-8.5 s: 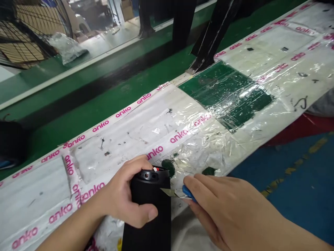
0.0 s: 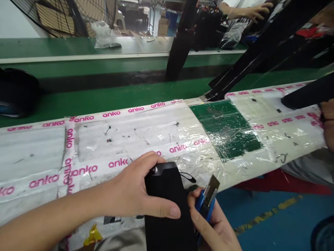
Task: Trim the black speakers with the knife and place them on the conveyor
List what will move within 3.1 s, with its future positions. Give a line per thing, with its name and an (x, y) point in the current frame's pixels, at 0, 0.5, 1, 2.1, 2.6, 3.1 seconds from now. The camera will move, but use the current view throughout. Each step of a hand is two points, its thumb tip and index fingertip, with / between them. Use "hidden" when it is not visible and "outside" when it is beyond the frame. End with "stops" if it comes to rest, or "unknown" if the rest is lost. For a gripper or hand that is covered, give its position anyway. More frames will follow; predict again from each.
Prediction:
blue utility knife: (206, 202) (199, 200) (191, 199) (189, 190) hidden hidden
black cylindrical speaker: (167, 207) (156, 202) (156, 201) (166, 198) (168, 205) (162, 200)
left hand: (183, 216)/(166, 175) (178, 210)/(163, 166) (171, 221)/(170, 181) (180, 215)/(168, 188) (185, 224)/(174, 196) (163, 214)/(173, 172)

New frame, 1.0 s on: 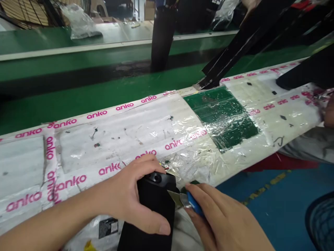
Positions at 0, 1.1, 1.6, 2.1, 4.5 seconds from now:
blue utility knife: (191, 202) (188, 192) hidden hidden (203, 204)
black cylindrical speaker: (151, 212) (163, 206) (166, 214) (158, 210) (170, 203)
left hand: (170, 235)/(166, 186) (179, 224)/(164, 194) (186, 234)/(172, 203) (161, 225)/(169, 175) (174, 218)/(166, 169)
right hand: (194, 203)/(181, 188) (218, 211)/(197, 207) unknown

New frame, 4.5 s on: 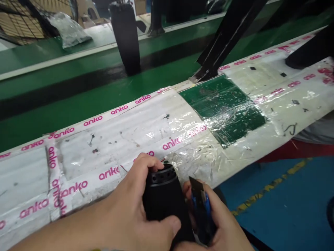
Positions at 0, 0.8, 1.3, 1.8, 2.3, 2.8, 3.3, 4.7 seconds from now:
blue utility knife: (202, 206) (192, 200) (186, 197) (186, 194) (187, 190) (190, 193) stops
black cylindrical speaker: (164, 207) (153, 212) (158, 203) (158, 200) (161, 203) (161, 204) (160, 201) (162, 204)
left hand: (170, 222)/(161, 172) (162, 218)/(154, 177) (165, 221)/(159, 176) (161, 224)/(158, 181) (166, 214)/(160, 182) (165, 219)/(159, 182) (165, 229)/(158, 182) (168, 236)/(162, 182)

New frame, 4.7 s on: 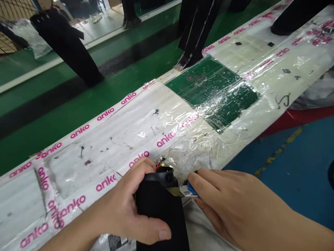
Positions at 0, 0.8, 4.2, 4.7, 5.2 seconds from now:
blue utility knife: (189, 189) (186, 180) (192, 177) (195, 179) (199, 181)
black cylindrical speaker: (161, 208) (167, 223) (4, 117) stops
black cylindrical speaker: (69, 47) (69, 47) (160, 203) (156, 191) (161, 193)
left hand: (170, 244)/(159, 185) (174, 224)/(163, 179) (178, 226)/(160, 178) (185, 221)/(160, 176) (191, 222)/(165, 182)
right hand: (202, 189)/(194, 197) (211, 198)/(193, 187) (195, 175)/(183, 168) unknown

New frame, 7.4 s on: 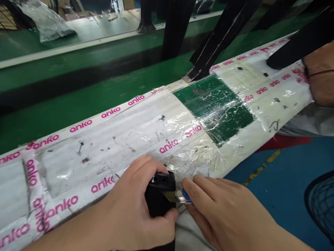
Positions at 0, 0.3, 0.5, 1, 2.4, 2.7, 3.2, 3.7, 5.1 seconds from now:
blue utility knife: (185, 197) (184, 197) (184, 197) (183, 196) (211, 204) (198, 197) (202, 205) (191, 195) hidden
black cylindrical speaker: (160, 206) (160, 205) (160, 204) (160, 203) (159, 211) (157, 215) (162, 219) (163, 215) (163, 208)
left hand: (166, 207)/(166, 183) (166, 206)/(165, 187) (166, 208)/(164, 192) (166, 204)/(163, 194) (155, 208)/(164, 170) (156, 219)/(159, 171) (166, 230)/(162, 184) (167, 229)/(164, 187) (170, 204)/(162, 160)
right hand: (194, 192)/(182, 191) (195, 194)/(183, 196) (197, 195)/(182, 192) (204, 197)/(184, 191) (177, 215)/(178, 199) (172, 213)/(177, 192) (193, 204)/(182, 192) (197, 192)/(187, 184) unknown

